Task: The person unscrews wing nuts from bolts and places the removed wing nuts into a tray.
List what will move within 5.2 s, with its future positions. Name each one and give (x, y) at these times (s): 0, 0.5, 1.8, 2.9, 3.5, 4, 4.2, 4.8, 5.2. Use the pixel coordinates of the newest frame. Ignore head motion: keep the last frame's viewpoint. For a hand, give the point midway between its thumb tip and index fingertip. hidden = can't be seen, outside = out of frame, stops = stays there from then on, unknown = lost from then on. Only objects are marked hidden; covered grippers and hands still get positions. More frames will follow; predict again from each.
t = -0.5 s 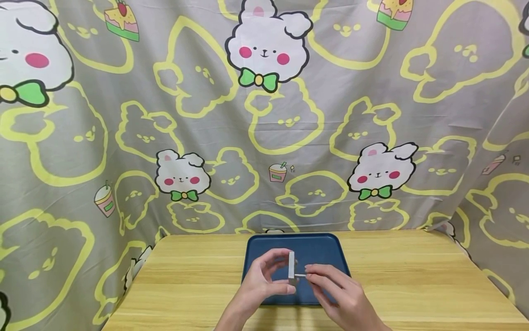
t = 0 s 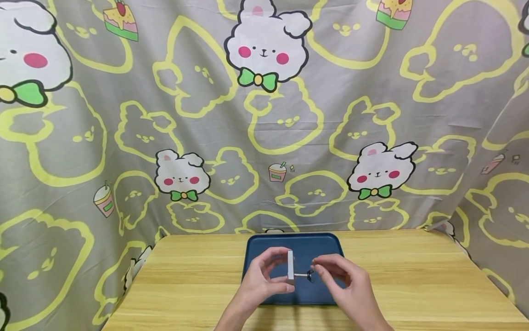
right hand: (315, 268) (311, 274) (310, 277) (316, 266) (312, 277) (311, 279) stops

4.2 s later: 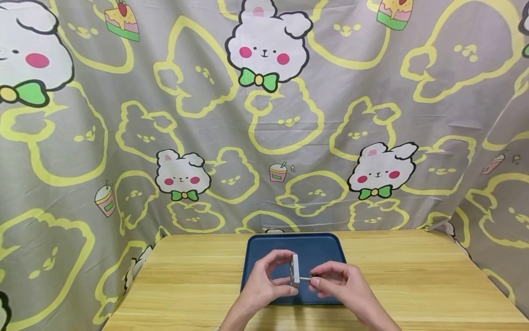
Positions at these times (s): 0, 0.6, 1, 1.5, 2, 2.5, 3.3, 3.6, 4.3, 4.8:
right hand: (313, 279) (311, 279) (312, 282) (311, 277) (317, 266) (312, 276) (312, 280) (310, 278) (310, 282) (315, 268)

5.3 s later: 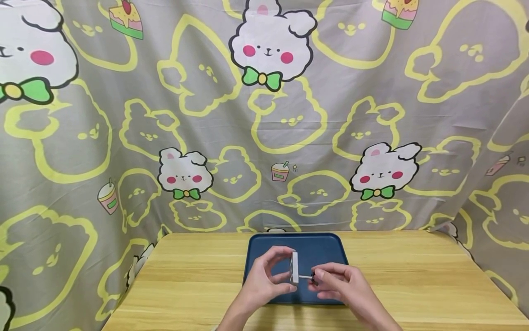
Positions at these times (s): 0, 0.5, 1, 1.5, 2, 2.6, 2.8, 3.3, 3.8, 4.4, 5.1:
right hand: (315, 271) (314, 278) (314, 278) (312, 280) (312, 283) (320, 265) (317, 270) (315, 278) (314, 277) (312, 281) (315, 271)

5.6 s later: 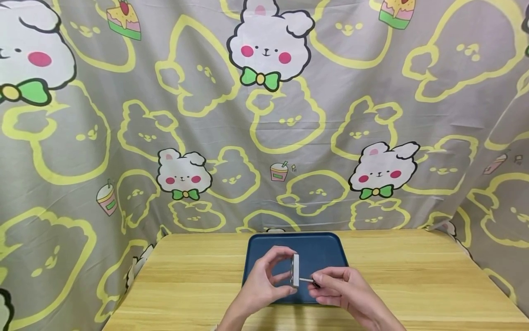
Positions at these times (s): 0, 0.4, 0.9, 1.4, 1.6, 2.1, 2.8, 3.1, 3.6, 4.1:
right hand: (314, 279) (314, 278) (312, 279) (310, 286) (310, 281) (316, 269) (313, 279) (310, 279) (310, 283) (317, 265)

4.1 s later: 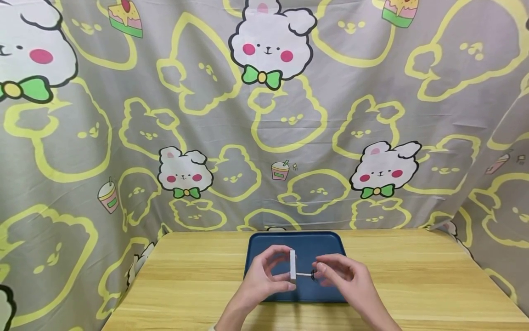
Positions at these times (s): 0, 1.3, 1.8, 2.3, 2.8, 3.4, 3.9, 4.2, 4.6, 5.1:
square metal plate with bolt: (293, 268) (294, 270) (294, 272) (294, 274) (293, 276) (295, 278) (301, 291) (310, 313) (318, 322) (310, 323)
black wing nut: (313, 275) (315, 275) (313, 277) hidden hidden hidden (327, 266) (327, 269) (334, 269) (334, 273)
left hand: (295, 270) (297, 271) (296, 270) (295, 272) (295, 273) (298, 275) (304, 294) (313, 312) (319, 322) (311, 324)
right hand: (318, 264) (312, 278) (312, 284) (311, 286) (313, 288) (318, 275) (322, 270) (324, 273) (331, 271) (330, 278)

